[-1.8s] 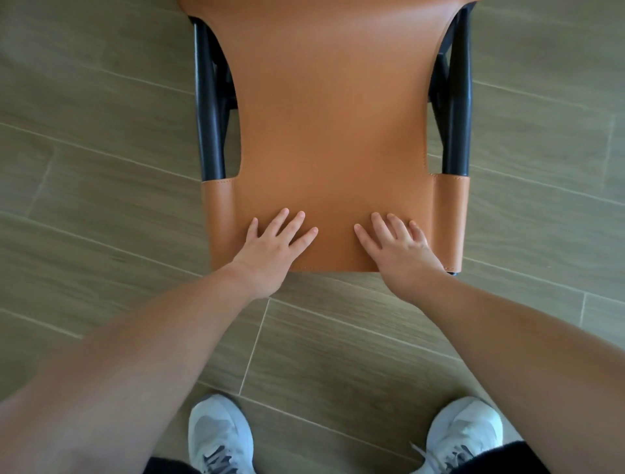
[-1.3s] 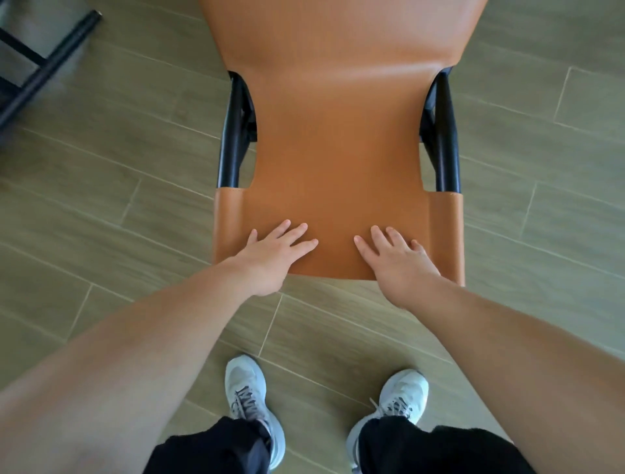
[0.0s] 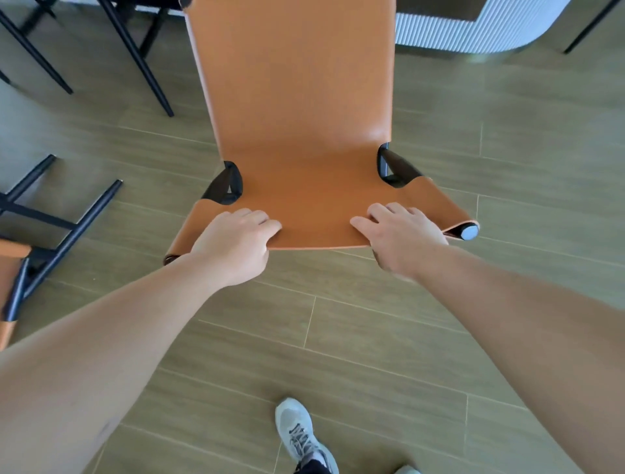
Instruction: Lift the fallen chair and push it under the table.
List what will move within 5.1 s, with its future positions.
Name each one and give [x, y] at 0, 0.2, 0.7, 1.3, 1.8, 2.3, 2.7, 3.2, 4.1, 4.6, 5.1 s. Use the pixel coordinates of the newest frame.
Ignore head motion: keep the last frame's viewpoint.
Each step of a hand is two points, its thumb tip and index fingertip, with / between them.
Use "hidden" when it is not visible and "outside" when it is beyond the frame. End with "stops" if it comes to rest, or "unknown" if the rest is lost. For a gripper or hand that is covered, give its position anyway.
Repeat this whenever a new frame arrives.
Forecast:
orange leather chair with black legs: [305, 147] [295, 129] [289, 81] [299, 14] [299, 7] [292, 0] outside outside outside outside outside
left hand: [260, 242]/[274, 226] [257, 221]/[261, 212] [249, 150]/[251, 143] [240, 73]/[246, 72] [233, 56]/[236, 55] [238, 41]/[246, 2] [249, 16]/outside outside outside outside outside
right hand: [378, 236]/[353, 217] [372, 213]/[352, 198] [370, 149]/[352, 139] [367, 80]/[353, 64] [360, 58]/[345, 43] [345, 38]/[338, 32] [329, 9]/outside outside outside outside outside

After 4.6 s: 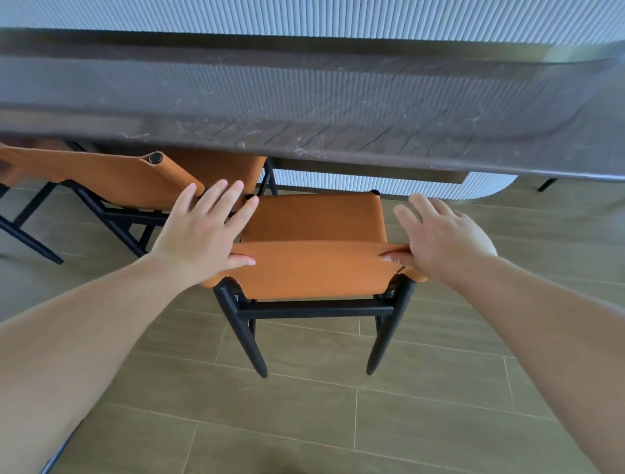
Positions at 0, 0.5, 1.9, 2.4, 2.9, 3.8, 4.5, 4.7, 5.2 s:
orange leather chair with black legs: [314, 269] [298, 214] [274, 154] [272, 151] [285, 145] [297, 129] [304, 148] [290, 154] [276, 158]
left hand: [249, 262]/[244, 198] [246, 187]/[249, 120] [228, 119]/[233, 74] [229, 122]/[231, 77] [235, 113]/[231, 64] [247, 90]/[248, 68] [258, 115]/[251, 93] [245, 119]/[240, 100] [227, 127]/[228, 85]
right hand: [384, 257]/[402, 211] [371, 209]/[399, 183] [334, 136]/[356, 114] [337, 136]/[360, 107] [347, 126]/[368, 95] [357, 110]/[375, 67] [361, 117]/[377, 77] [347, 131]/[365, 86] [332, 148]/[357, 114]

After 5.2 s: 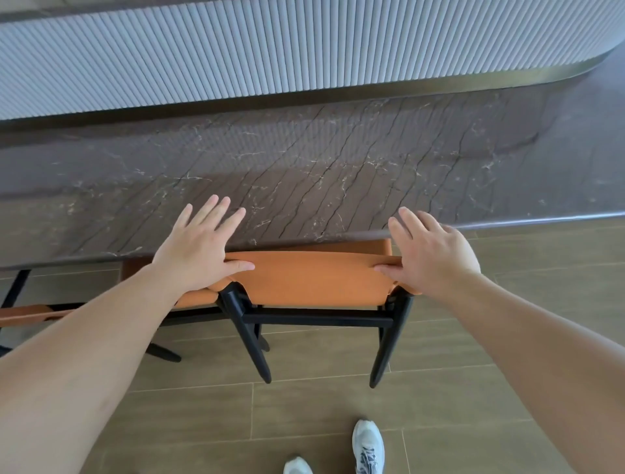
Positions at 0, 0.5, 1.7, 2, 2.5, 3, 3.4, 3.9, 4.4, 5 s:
orange leather chair with black legs: [317, 288] [326, 286] [338, 273] [347, 271] [340, 269] [348, 287] [348, 305] [342, 297] [328, 285] [335, 273]
left hand: [253, 262]/[240, 205] [274, 262]/[264, 212] [278, 255]/[267, 206] [286, 256]/[275, 210] [277, 250]/[266, 210] [280, 289]/[270, 250] [276, 311]/[265, 295] [273, 292]/[272, 260] [252, 280]/[243, 256] [275, 272]/[261, 277]
right hand: [379, 267]/[398, 220] [400, 259]/[409, 212] [400, 248]/[413, 205] [409, 245]/[422, 207] [399, 241]/[417, 218] [406, 276]/[419, 250] [416, 295]/[428, 291] [419, 295]/[417, 284] [405, 295]/[407, 284] [441, 273]/[425, 268]

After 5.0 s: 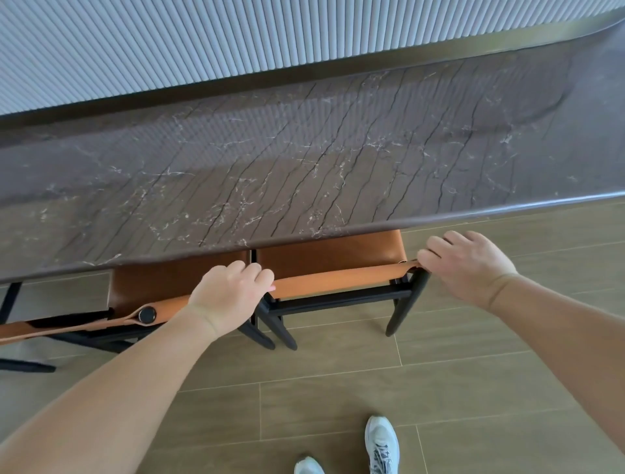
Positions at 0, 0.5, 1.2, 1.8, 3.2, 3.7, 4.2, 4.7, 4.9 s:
left hand: [265, 278]/[250, 284] [250, 265]/[227, 277] [264, 270]/[241, 277] [282, 295]/[274, 266] unknown
right hand: [458, 269]/[439, 263] [440, 275]/[422, 266] [451, 263]/[434, 254] [433, 274]/[415, 256] outside unknown

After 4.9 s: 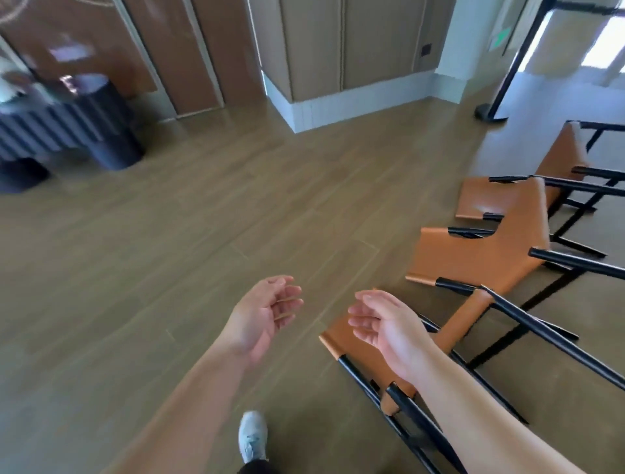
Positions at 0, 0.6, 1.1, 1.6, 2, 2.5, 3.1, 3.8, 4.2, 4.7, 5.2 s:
left hand: [280, 283]/[293, 281] [168, 191]/[178, 190] [168, 149]/[179, 148] [239, 84]/[247, 84] [323, 68]/[330, 69] [411, 72]/[416, 74] [433, 101]/[435, 107] [412, 159]/[412, 168] [401, 203]/[398, 211] [399, 260]/[396, 264] [378, 301]/[375, 303]
right hand: [365, 300]/[355, 298] [231, 197]/[226, 197] [220, 146]/[218, 146] [278, 93]/[277, 95] [349, 76]/[349, 79] [419, 86]/[420, 89] [412, 110]/[415, 113] [386, 177]/[391, 180] [373, 213]/[377, 211] [370, 261]/[373, 259] [359, 308]/[361, 309]

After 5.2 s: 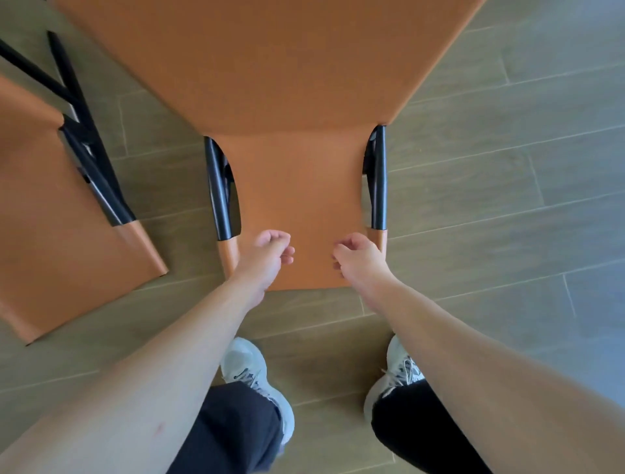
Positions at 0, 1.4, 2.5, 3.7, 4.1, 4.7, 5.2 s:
orange leather chair with black legs: [296, 137] [299, 174] [304, 157] hidden hidden hidden hidden
left hand: [283, 236]/[290, 239] [278, 286]/[301, 261] [269, 293]/[314, 263] outside outside outside unknown
right hand: [337, 248]/[331, 245] [338, 283]/[322, 254] [358, 288]/[331, 254] outside outside outside unknown

